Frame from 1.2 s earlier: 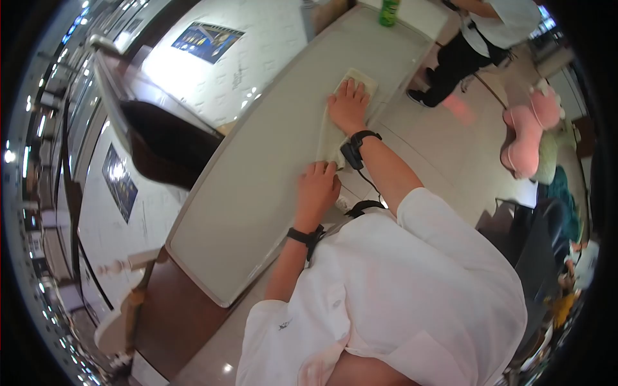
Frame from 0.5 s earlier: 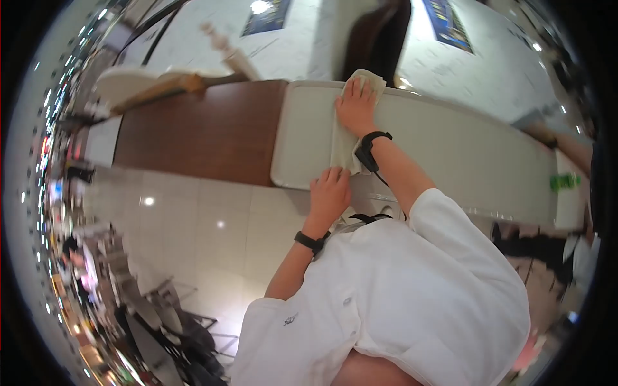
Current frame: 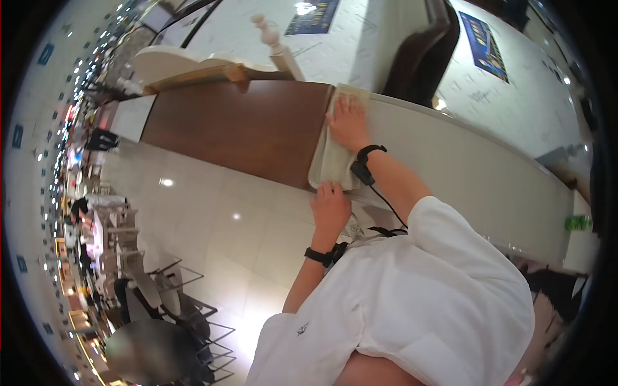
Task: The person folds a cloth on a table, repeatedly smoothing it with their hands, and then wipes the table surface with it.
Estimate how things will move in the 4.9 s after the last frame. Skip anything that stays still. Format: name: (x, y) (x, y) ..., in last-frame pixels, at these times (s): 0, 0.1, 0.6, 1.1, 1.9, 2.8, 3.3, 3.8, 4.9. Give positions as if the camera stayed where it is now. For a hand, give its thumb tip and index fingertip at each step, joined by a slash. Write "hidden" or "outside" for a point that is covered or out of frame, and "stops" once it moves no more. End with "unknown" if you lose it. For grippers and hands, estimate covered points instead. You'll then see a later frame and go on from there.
pale yellow cloth: (342, 140) (354, 141) (493, 182) (521, 233) (386, 140) (500, 205) (500, 214) (419, 153) (471, 181)
left hand: (343, 197)/(339, 190) (353, 197)/(346, 193) (463, 218)/(465, 205) (489, 243)/(496, 235) (384, 200)/(382, 185) (473, 241)/(476, 227) (472, 242)/(479, 228) (406, 205)/(406, 190) (445, 227)/(449, 207)
right hand: (330, 116)/(339, 98) (342, 117)/(351, 99) (497, 160)/(508, 154) (532, 221)/(540, 229) (367, 121)/(381, 104) (506, 187)/(518, 185) (509, 195)/(523, 197) (409, 125)/(423, 111) (474, 157)/(485, 149)

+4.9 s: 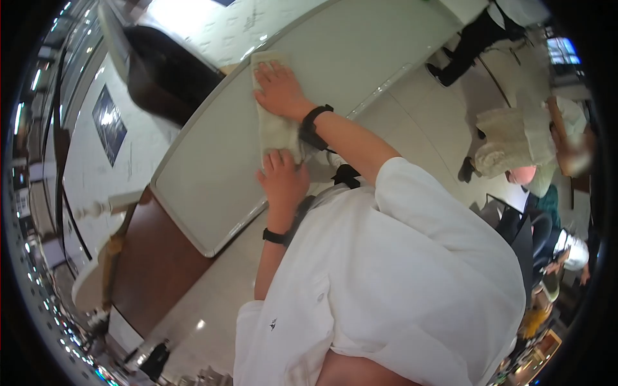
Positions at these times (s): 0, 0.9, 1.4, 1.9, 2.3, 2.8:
pale yellow cloth: (275, 111) (367, 71) (272, 109) (225, 179) (358, 132) (492, 140)
left hand: (302, 168)/(284, 153) (354, 125)/(351, 107) (287, 167)/(282, 156) (242, 209)/(236, 210) (366, 158)/(358, 154) (485, 126)/(484, 123)
right hand: (257, 92)/(259, 71) (356, 50)/(370, 37) (252, 96)/(257, 72) (203, 174)/(200, 169) (348, 105)/(345, 98) (500, 137)/(500, 138)

